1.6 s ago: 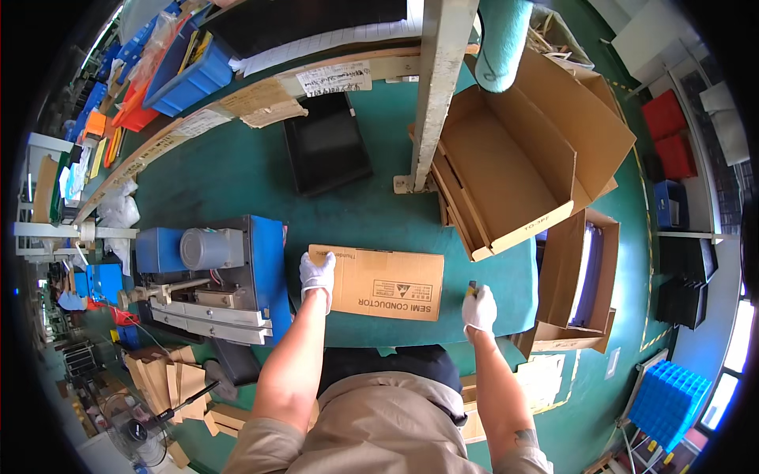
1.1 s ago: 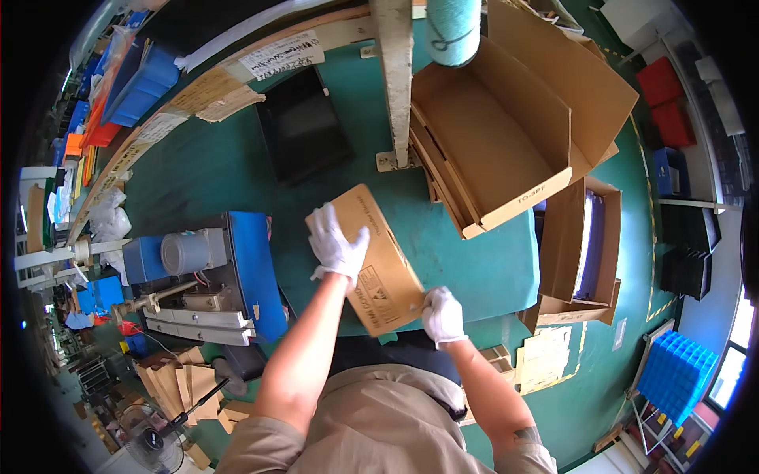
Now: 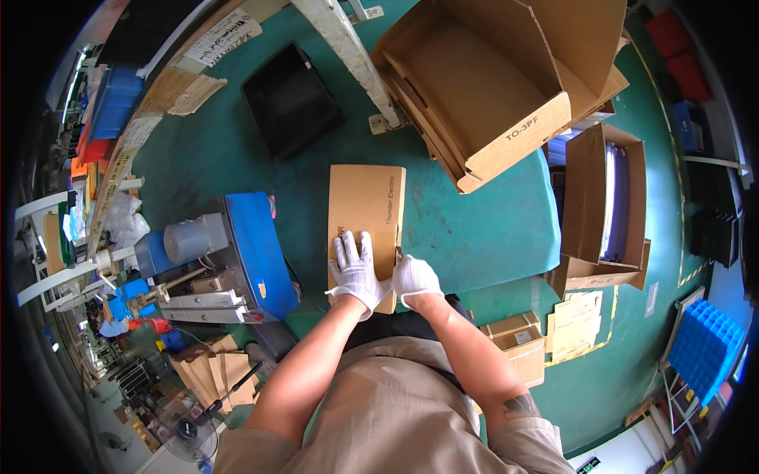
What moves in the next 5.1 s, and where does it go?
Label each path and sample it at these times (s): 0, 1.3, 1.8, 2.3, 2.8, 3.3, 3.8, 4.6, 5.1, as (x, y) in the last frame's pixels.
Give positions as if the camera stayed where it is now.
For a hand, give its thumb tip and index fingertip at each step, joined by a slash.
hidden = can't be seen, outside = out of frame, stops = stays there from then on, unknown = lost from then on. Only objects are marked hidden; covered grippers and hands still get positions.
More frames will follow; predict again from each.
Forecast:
cardboard semiconductor box: (365, 235) (380, 250) (381, 250) (386, 251) (387, 249) (391, 247) (388, 248) (384, 234) (387, 246)
yellow utility knife: (398, 255) (459, 228) (477, 233) (385, 305) (384, 300) (387, 294) (433, 276) (509, 240) (509, 240)
left hand: (393, 279)/(362, 232) (326, 276)/(331, 279) (333, 282)/(335, 287) (334, 288)/(337, 289) (337, 281)/(339, 283) (344, 281)/(346, 283) (344, 281)/(347, 284) (346, 234)/(318, 213) (373, 293)/(354, 249)
right hand: (396, 269)/(401, 271) (453, 234)/(452, 244) (467, 236)/(463, 245) (384, 308)/(399, 310) (387, 302)/(395, 299) (393, 299)/(405, 300) (444, 283)/(452, 281) (458, 240)/(482, 215) (459, 234)/(466, 241)

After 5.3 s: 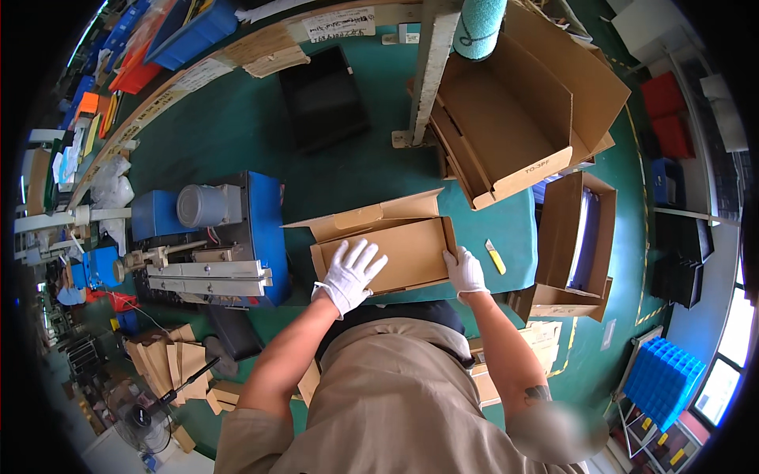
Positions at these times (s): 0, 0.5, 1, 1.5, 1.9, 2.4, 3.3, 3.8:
cardboard semiconductor box: (384, 252) (382, 252) (387, 245) (382, 238) (380, 237) (372, 239) (372, 238) (374, 232)
left hand: (372, 290)/(383, 258) (390, 300)/(404, 290) (358, 224)/(368, 206) (356, 198)/(366, 177) (345, 227)/(358, 203) (328, 263)/(306, 242) (311, 263)/(307, 258) (312, 228)/(313, 242)
right hand: (446, 250)/(453, 257) (449, 249)/(455, 258) (449, 253)/(457, 262) (450, 254)/(459, 263) (450, 253)/(459, 253) (422, 233)/(432, 200) (417, 222)/(431, 195) (414, 215)/(431, 192)

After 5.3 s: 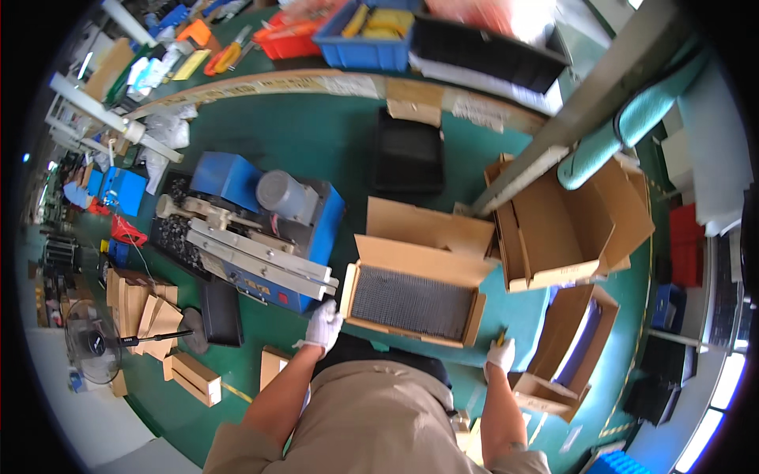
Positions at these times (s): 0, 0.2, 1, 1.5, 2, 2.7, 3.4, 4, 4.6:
yellow utility knife: (502, 339) (502, 317) (281, 65) (280, 65) (280, 65) (280, 65) (280, 65) (280, 65) hidden
left hand: (340, 314)/(334, 303) (342, 316)/(346, 306) (258, 330)/(287, 322) (109, 212)/(144, 156) (173, 284)/(145, 208) (330, 417)/(327, 404) (358, 300)/(360, 295) (355, 311)/(361, 305) (352, 317)/(358, 313)
right hand: (493, 342)/(502, 343) (492, 323)/(497, 326) (295, 76)/(291, 63) (200, 311)/(209, 305) (182, 320)/(195, 317) (436, 400)/(429, 305) (371, 282)/(372, 268) (367, 286)/(376, 272) (371, 292)/(372, 272)

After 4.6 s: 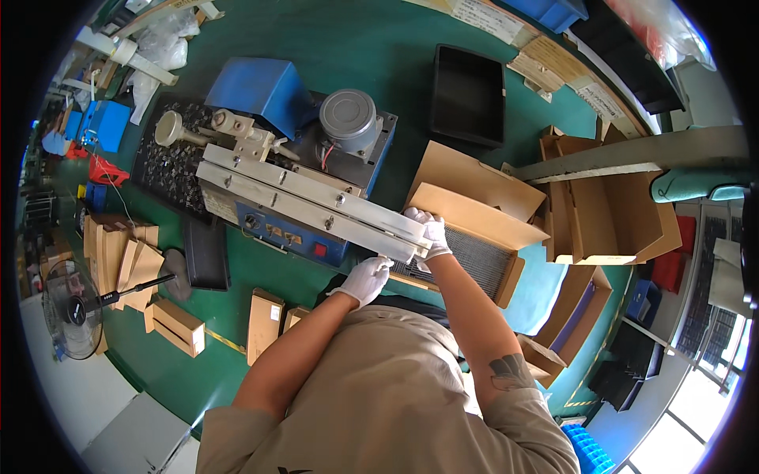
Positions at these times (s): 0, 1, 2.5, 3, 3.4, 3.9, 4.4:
bunch of black semiconductor components: hidden hidden hidden hidden (396, 231) (434, 239) (445, 240)
left hand: (386, 270)/(390, 264) (388, 273)/(393, 264) (386, 276)/(392, 268) (383, 278)/(387, 270) (386, 275)/(386, 269) (399, 230)/(418, 234) (437, 225)/(455, 226)
right hand: (404, 242)/(407, 220) (395, 241)/(404, 222) (398, 239)/(405, 217) (390, 238)/(405, 227) (391, 235)/(400, 232) (437, 230)/(441, 234) (452, 240)/(460, 227)

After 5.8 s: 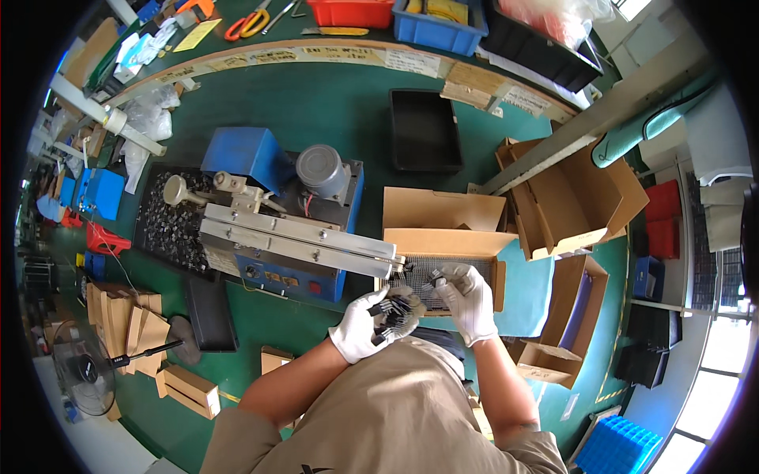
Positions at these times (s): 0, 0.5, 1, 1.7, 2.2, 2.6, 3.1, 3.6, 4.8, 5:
bunch of black semiconductor components: (395, 312) (392, 311) (387, 306) (388, 307) (391, 317) (378, 314) (393, 312) (391, 310) (333, 328) (326, 329)
left hand: (383, 286)/(405, 291) (381, 284)/(403, 291) (376, 282)/(395, 290) (378, 285)/(398, 292) (385, 291)/(400, 302) (371, 291)/(386, 301) (388, 289)/(403, 297) (387, 289)/(403, 297) (333, 303)/(344, 319) (328, 304)/(338, 320)
right hand: (439, 281)/(439, 273) (416, 267)/(408, 260) (444, 272)/(447, 267) (440, 271)/(441, 273) (436, 277)/(441, 270) (435, 278)/(434, 269) (432, 276)/(422, 266) (407, 266)/(389, 238) (410, 299)/(419, 292) (419, 281)/(422, 277)

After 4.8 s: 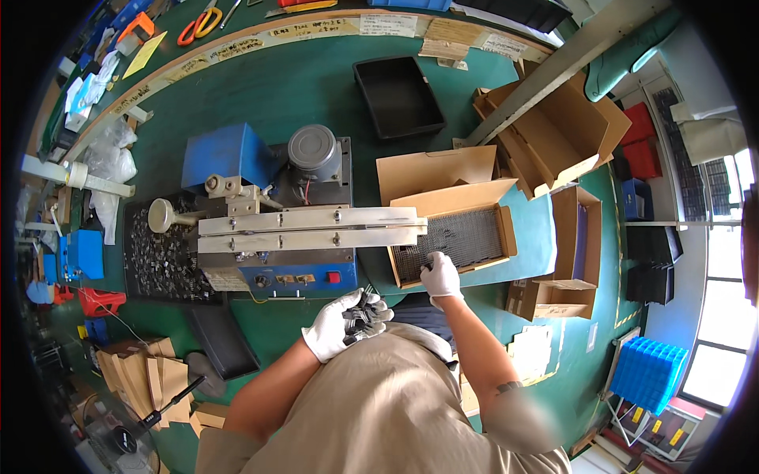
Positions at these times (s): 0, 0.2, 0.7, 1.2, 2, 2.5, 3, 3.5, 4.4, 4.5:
bunch of black semiconductor components: (362, 314) (356, 317) (354, 321) (351, 326) (357, 310) (392, 300) (397, 284) (408, 282) stops
left hand: (355, 289)/(371, 301) (350, 291)/(365, 304) (345, 291)/(358, 304) (355, 302)/(367, 305) (361, 275)/(368, 293) (388, 270)/(407, 282) (389, 257)/(413, 265) (409, 258)/(427, 263) stops
right hand: (424, 265)/(431, 256) (433, 243)/(435, 238) (421, 229)/(418, 213) (363, 305)/(366, 287) (425, 292)/(429, 280) (451, 238)/(442, 221) (425, 236)/(423, 213) (436, 270)/(431, 258) (445, 234)/(440, 219) (437, 231)/(431, 217)

